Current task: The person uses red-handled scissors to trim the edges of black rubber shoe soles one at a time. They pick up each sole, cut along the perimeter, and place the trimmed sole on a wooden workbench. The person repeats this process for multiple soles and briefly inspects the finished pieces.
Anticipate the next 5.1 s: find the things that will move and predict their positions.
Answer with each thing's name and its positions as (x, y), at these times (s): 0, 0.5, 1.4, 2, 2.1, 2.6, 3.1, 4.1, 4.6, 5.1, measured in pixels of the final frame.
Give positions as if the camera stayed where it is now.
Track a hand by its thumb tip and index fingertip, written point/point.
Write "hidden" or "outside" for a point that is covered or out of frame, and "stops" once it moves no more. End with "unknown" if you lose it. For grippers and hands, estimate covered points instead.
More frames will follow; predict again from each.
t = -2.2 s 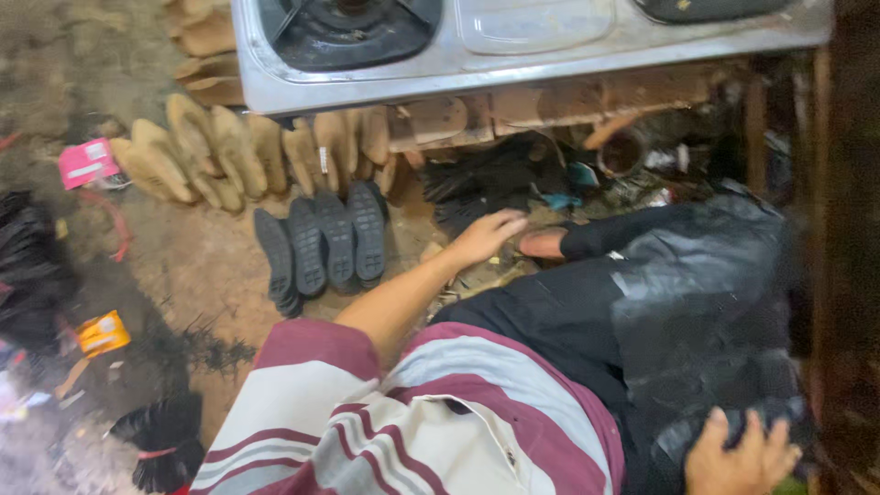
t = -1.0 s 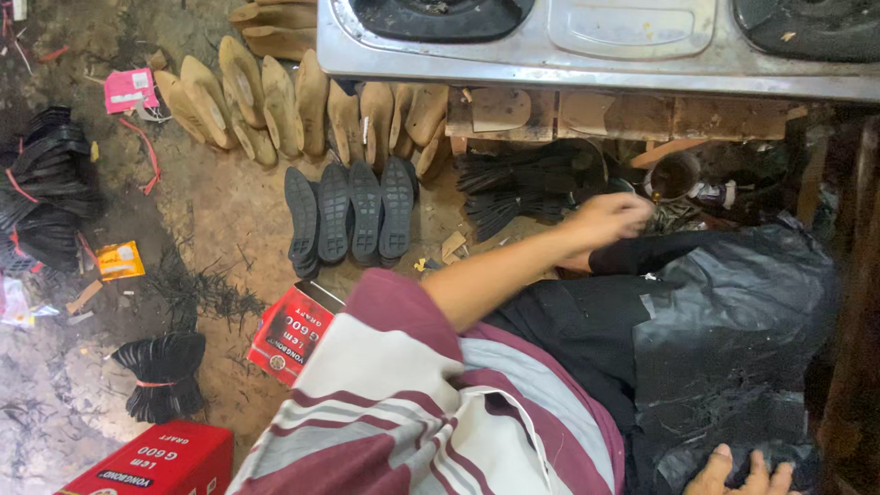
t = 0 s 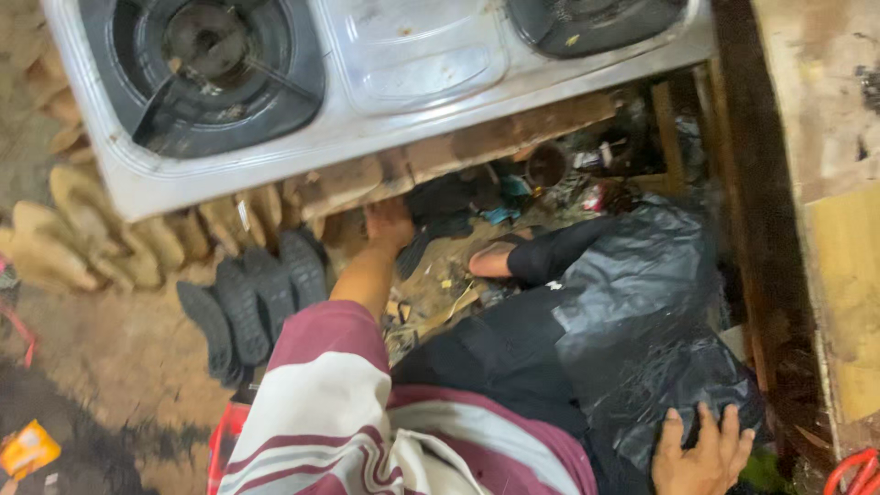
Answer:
tied bundle of black rubber soles: hidden hidden (639, 405) (619, 381) (617, 380) (606, 373) (606, 365) (385, 48) (381, 99) (381, 99)
left hand: (414, 206)/(400, 174) (422, 235)/(416, 191) (628, 385)/(658, 401) (630, 365)/(637, 303) (628, 368)/(635, 302) (619, 361)/(626, 304) (633, 376)/(636, 293) (398, 27)/outside (492, 297)/(491, 255) (447, 271)/(432, 237)
right hand: (670, 403)/(702, 402) (662, 418)/(690, 415) outside/(632, 407) (645, 487)/(619, 389) (636, 480)/(613, 388) (621, 472)/(607, 384) (618, 458)/(621, 380) (606, 445)/(602, 414) (590, 462)/(591, 435) (576, 485)/(581, 459)

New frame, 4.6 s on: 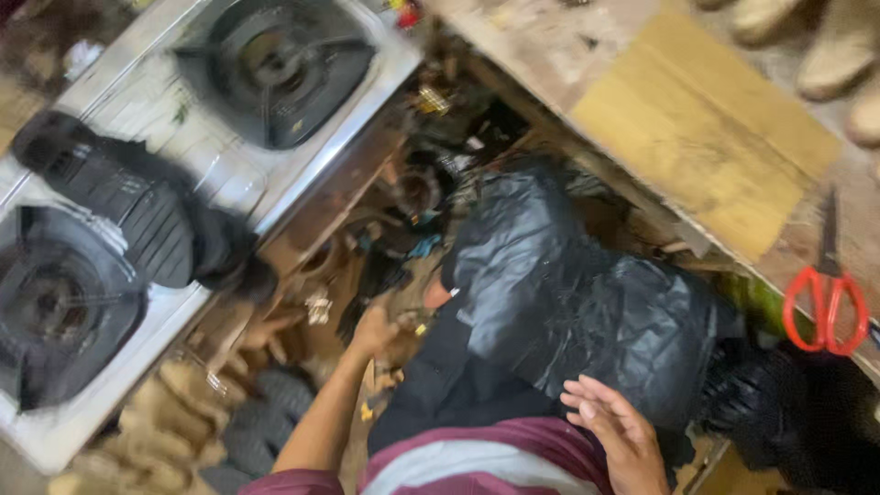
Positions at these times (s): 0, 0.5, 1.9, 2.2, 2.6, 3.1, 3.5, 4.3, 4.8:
tied bundle of black rubber soles: hidden hidden (616, 405) (638, 418) (624, 415) (610, 399) (627, 426) (647, 454) (644, 400)
left hand: (423, 312)/(407, 277) (387, 311)/(359, 291) (608, 443)/(607, 374) (623, 448)/(620, 376) (616, 448)/(610, 388) (613, 454)/(599, 396) (606, 467)/(600, 374) (626, 482)/(638, 361) (621, 430)/(614, 315)
right hand: (589, 406)/(583, 380) (595, 436)/(592, 407) (640, 451)/(671, 393) (682, 462)/(735, 455) (678, 434)/(692, 446) (640, 421)/(655, 429) outside outside outside/(636, 494)

